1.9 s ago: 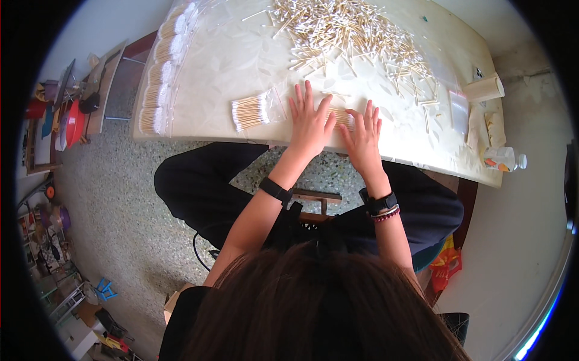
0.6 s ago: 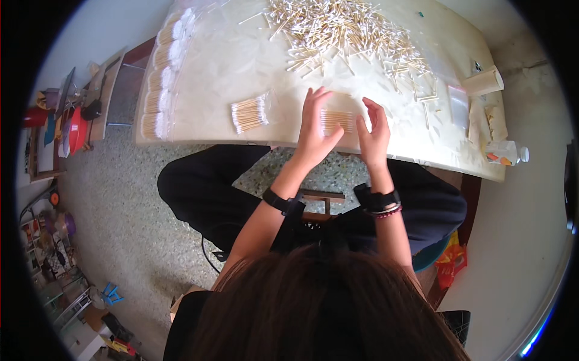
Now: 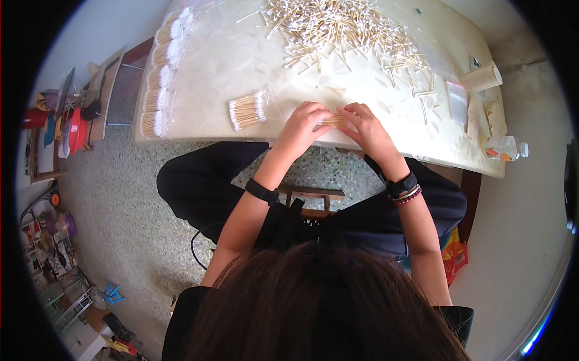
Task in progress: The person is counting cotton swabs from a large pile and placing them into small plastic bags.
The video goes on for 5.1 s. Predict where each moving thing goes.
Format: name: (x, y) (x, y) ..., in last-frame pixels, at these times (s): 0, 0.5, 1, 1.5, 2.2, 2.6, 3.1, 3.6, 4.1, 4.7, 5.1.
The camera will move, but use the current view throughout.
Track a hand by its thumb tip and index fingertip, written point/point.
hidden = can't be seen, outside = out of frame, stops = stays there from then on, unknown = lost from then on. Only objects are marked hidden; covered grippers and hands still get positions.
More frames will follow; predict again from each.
bunch of cotton swabs: (334, 120) (334, 119) (334, 121) (335, 123) (332, 122) (329, 123) (326, 140) (330, 144) (328, 142) (336, 130) (340, 127)
left hand: (329, 127)/(331, 115) (328, 128)/(331, 121) (329, 127)/(331, 121) (328, 127)/(329, 122) (325, 126)/(327, 122) (322, 125)/(325, 121) (318, 120)/(315, 131) (327, 133)/(318, 137) (320, 132)/(313, 137) (325, 130)/(333, 125) (328, 128)/(322, 120)
right hand: (345, 129)/(340, 110) (345, 129)/(341, 117) (344, 128)/(341, 120) (343, 131)/(342, 122) (339, 133)/(342, 125) (330, 113)/(337, 130) (327, 120)/(335, 148) (328, 127)/(339, 157) (331, 123)/(338, 147) (343, 115)/(348, 135) (347, 115)/(350, 135)

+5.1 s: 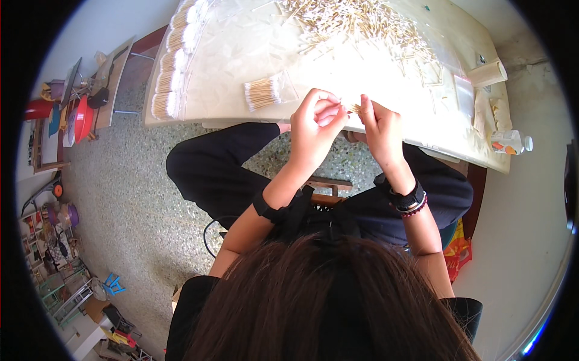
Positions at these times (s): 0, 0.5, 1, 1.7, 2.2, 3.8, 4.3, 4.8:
small clear plastic bag of cotton swabs: (263, 93) (263, 93) (263, 93) (263, 93) (263, 93) (317, 110) stops
bunch of cotton swabs: (356, 108) (358, 105) (357, 110) (346, 124) (344, 122) (358, 114) (352, 110) (344, 108)
left hand: (344, 109)/(338, 101) (348, 105)/(343, 97) (347, 109)/(351, 99) (343, 111)/(333, 115) (340, 102)/(336, 120) (346, 117)/(352, 92) (332, 116)/(327, 99) (330, 125)/(321, 102)
right hand: (362, 98)/(364, 119) (366, 96)/(361, 112) (359, 100)/(362, 131) (342, 112)/(351, 142) (347, 107)/(351, 137) (362, 102)/(363, 120) (357, 101)/(358, 118) (350, 95)/(354, 108)

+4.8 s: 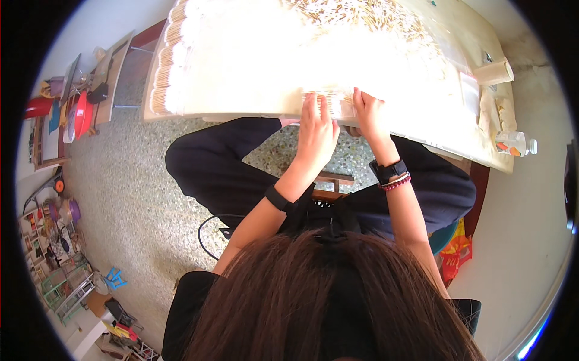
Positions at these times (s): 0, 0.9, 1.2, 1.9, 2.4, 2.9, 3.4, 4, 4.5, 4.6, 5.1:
left hand: (332, 120)/(323, 96) (340, 132)/(341, 96) (339, 133)/(335, 96) (342, 135)/(337, 95) (343, 131)/(334, 90) (325, 116)/(310, 89) (332, 115)/(318, 87) (335, 124)/(315, 89) stops
right hand: (353, 90)/(357, 103) (345, 89)/(343, 77) (336, 88)/(334, 73) (344, 97)/(344, 94) (339, 95)/(339, 91) (341, 104)/(339, 96) (342, 100)/(335, 91) (343, 96)/(340, 94) (344, 99)/(341, 93) (341, 98)/(339, 92) (346, 99)/(348, 94)

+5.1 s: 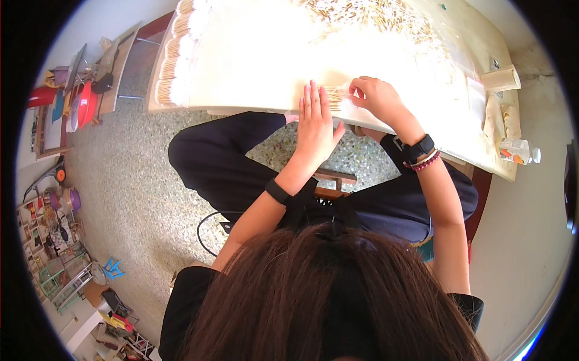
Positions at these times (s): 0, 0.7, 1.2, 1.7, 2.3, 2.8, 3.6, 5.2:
left hand: (340, 123)/(321, 88) (341, 124)/(333, 87) (344, 123)/(331, 87) (345, 124)/(332, 88) (346, 123)/(329, 88) (344, 123)/(329, 89) (353, 96)/(339, 68) (335, 16)/outside
right hand: (353, 98)/(355, 93) (352, 104)/(352, 98) (348, 98)/(347, 93) (350, 94)/(349, 91) (349, 101)/(347, 91) (347, 103)/(345, 97) (369, 89)/(363, 85) (356, 99)/(354, 95)

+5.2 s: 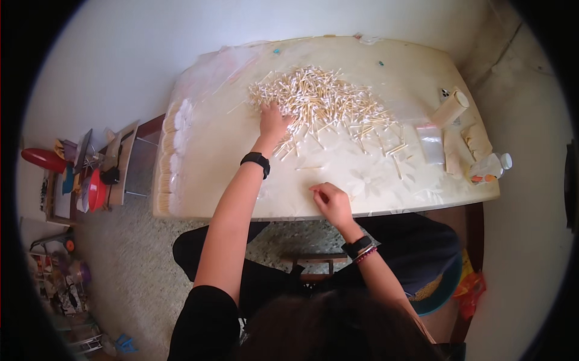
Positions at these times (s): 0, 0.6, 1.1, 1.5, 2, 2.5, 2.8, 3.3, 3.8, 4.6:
bunch of cotton swabs: hidden (262, 95) (304, 149) (317, 172) (328, 168) (313, 174) (313, 176) (315, 192) (325, 181) (325, 187)
left hand: (291, 116)/(276, 103) (266, 96)/(261, 94) (300, 137)/(303, 139) (317, 179)/(323, 174) (313, 172)/(320, 181) (292, 156)/(304, 164) (298, 160)/(308, 167) (308, 167)/(327, 183) (284, 193)/(239, 120) (277, 162)/(286, 152)
right hand: (317, 193)/(315, 190) (317, 194)/(315, 190) (309, 189)/(318, 164) (308, 177)/(305, 167) (319, 161)/(310, 173) (304, 179)/(302, 168) (304, 183)/(298, 187) (299, 198)/(301, 199) (311, 180)/(318, 197) (309, 182)/(308, 187)

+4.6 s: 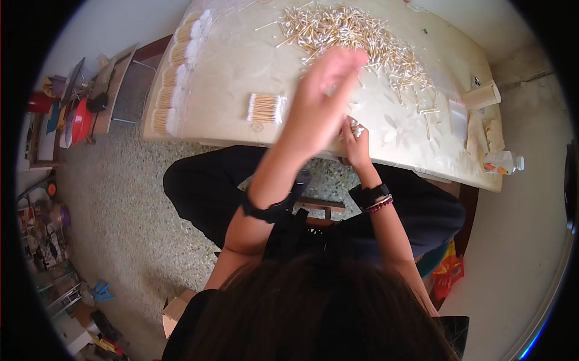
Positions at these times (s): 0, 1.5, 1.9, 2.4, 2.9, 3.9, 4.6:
bunch of cotton swabs: (356, 128) (345, 127) (341, 121) hidden hidden hidden (347, 94)
left hand: (359, 74)/(368, 68) (347, 128)/(347, 123) (340, 119)/(337, 115) (344, 150)/(341, 115) (348, 143)/(344, 106) (349, 109)/(344, 76) (344, 104)/(338, 79)
right hand: (341, 118)/(336, 124) (340, 133)/(339, 111) (338, 144)/(345, 114) (343, 135)/(348, 106) (344, 132)/(355, 106) (345, 110)/(362, 86) (345, 110)/(356, 82)

